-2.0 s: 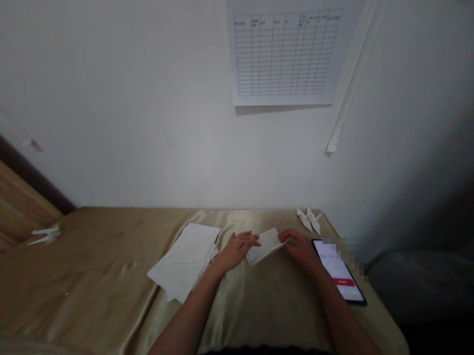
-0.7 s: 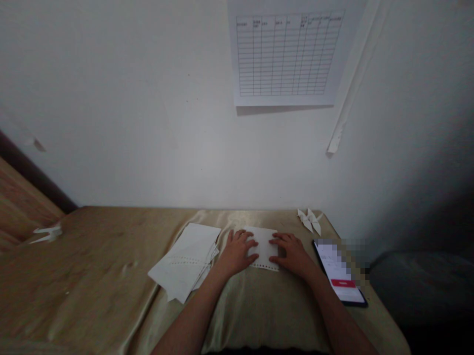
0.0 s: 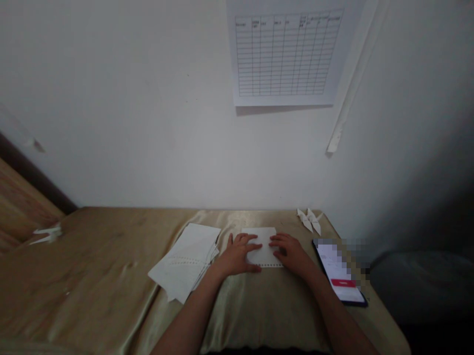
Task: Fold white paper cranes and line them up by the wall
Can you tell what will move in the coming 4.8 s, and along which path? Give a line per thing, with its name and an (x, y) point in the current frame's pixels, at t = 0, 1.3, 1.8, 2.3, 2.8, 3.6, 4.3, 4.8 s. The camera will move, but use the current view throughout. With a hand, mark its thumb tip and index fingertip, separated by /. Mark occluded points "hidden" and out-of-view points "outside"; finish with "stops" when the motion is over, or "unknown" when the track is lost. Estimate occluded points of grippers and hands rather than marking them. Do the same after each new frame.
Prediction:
left hand: (259, 275)/(263, 248) (257, 249)/(257, 238) (252, 246)/(258, 230) (254, 249)/(258, 243) (253, 248)/(256, 242) (253, 247)/(256, 241) (253, 248)/(250, 246) (253, 248)/(250, 248)
right hand: (277, 253)/(269, 246) (278, 245)/(279, 248) (280, 245)/(282, 246) (279, 243)/(279, 234) (274, 247)/(273, 241) stops

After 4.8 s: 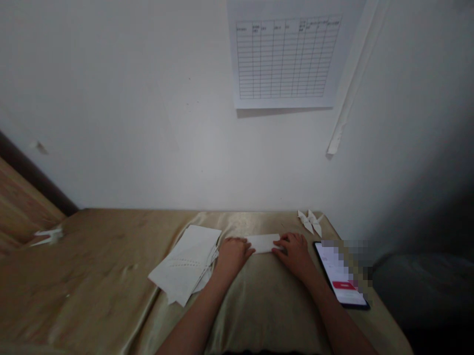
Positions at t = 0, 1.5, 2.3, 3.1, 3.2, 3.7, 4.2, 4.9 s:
left hand: (253, 250)/(251, 250) (252, 248)/(251, 248) (258, 250)/(252, 243) (260, 254)/(252, 240) (260, 254)/(251, 241) (254, 254)/(249, 244) (248, 255)/(249, 244) (243, 256)/(248, 244)
right hand: (275, 249)/(275, 244) (276, 247)/(274, 243) (274, 249)/(273, 245) (268, 251)/(273, 243) (268, 252)/(273, 242) (272, 252)/(273, 242) (276, 252)/(273, 242) (286, 252)/(277, 242)

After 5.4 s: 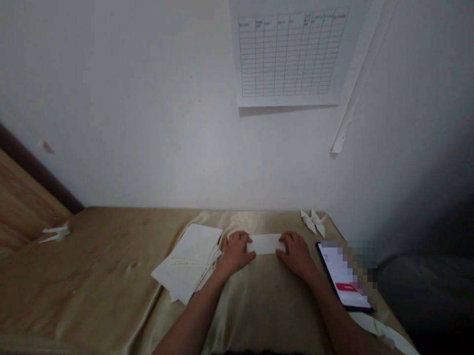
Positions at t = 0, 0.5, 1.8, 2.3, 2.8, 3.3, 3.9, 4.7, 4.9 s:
left hand: (253, 255)/(251, 243) (266, 252)/(255, 237) (246, 256)/(253, 241) (250, 254)/(253, 242) (265, 253)/(254, 239) (262, 254)/(253, 239) (252, 256)/(249, 238) stops
right hand: (281, 251)/(280, 242) (271, 251)/(278, 239) (290, 253)/(279, 236) (287, 248)/(279, 240) (271, 251)/(277, 238) (274, 252)/(276, 236) (282, 252)/(279, 237) (295, 260)/(289, 243) (287, 256)/(283, 238)

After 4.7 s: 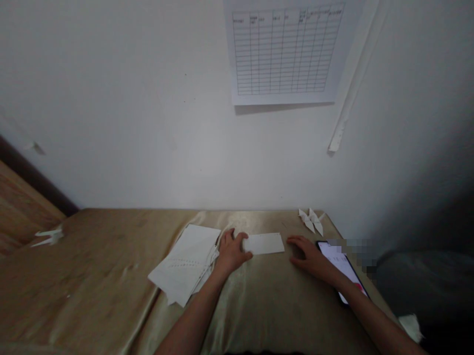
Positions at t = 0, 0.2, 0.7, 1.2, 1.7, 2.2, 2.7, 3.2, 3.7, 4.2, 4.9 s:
left hand: (249, 256)/(246, 237) (249, 256)/(246, 238) (250, 255)/(248, 237) (257, 254)/(251, 236) (260, 255)/(252, 236) (262, 260)/(256, 239) (264, 261)/(256, 239) (264, 261)/(256, 240) (266, 260)/(256, 239) (265, 260)/(269, 246) (267, 261)/(269, 246)
right hand: (294, 259)/(287, 242) (286, 255)/(282, 237) (283, 249)/(277, 245) (277, 248)/(274, 250) (280, 246)/(276, 246) (281, 246)/(277, 245) (279, 244)/(278, 246) (279, 243)/(278, 245) (279, 243)/(278, 244) (278, 243)/(275, 242) (273, 250)/(278, 239)

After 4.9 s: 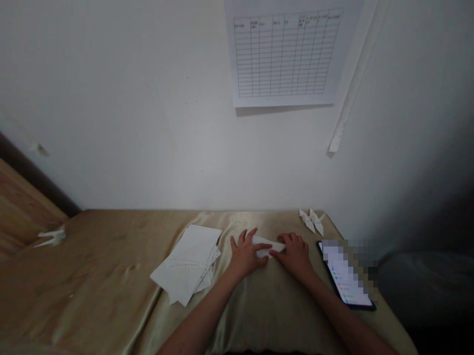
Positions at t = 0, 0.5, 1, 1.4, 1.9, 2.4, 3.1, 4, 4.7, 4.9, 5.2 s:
right hand: (274, 250)/(278, 239) (285, 248)/(281, 237) (293, 247)/(284, 237) (291, 245)/(282, 241) (282, 250)/(280, 242) (273, 258)/(277, 242) (278, 251)/(279, 242) (289, 243)/(280, 240) (286, 248)/(280, 242) (283, 249)/(277, 244) (287, 243)/(281, 243)

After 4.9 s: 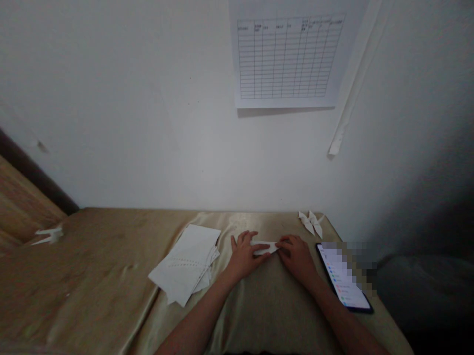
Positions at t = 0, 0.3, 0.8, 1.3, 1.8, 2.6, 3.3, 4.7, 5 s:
left hand: (269, 256)/(269, 246) (262, 245)/(259, 227) (260, 256)/(269, 245) (263, 259)/(264, 241) (265, 266)/(270, 251) (255, 251)/(261, 243) (257, 252)/(260, 242) (264, 263)/(264, 247) (267, 263)/(264, 248)
right hand: (282, 250)/(276, 246) (286, 245)/(280, 244) (282, 249)/(276, 246) (277, 251)/(274, 243) (275, 253)/(273, 242) (272, 259)/(268, 253) (272, 266)/(269, 254) (277, 247)/(277, 249) (276, 246)/(276, 249)

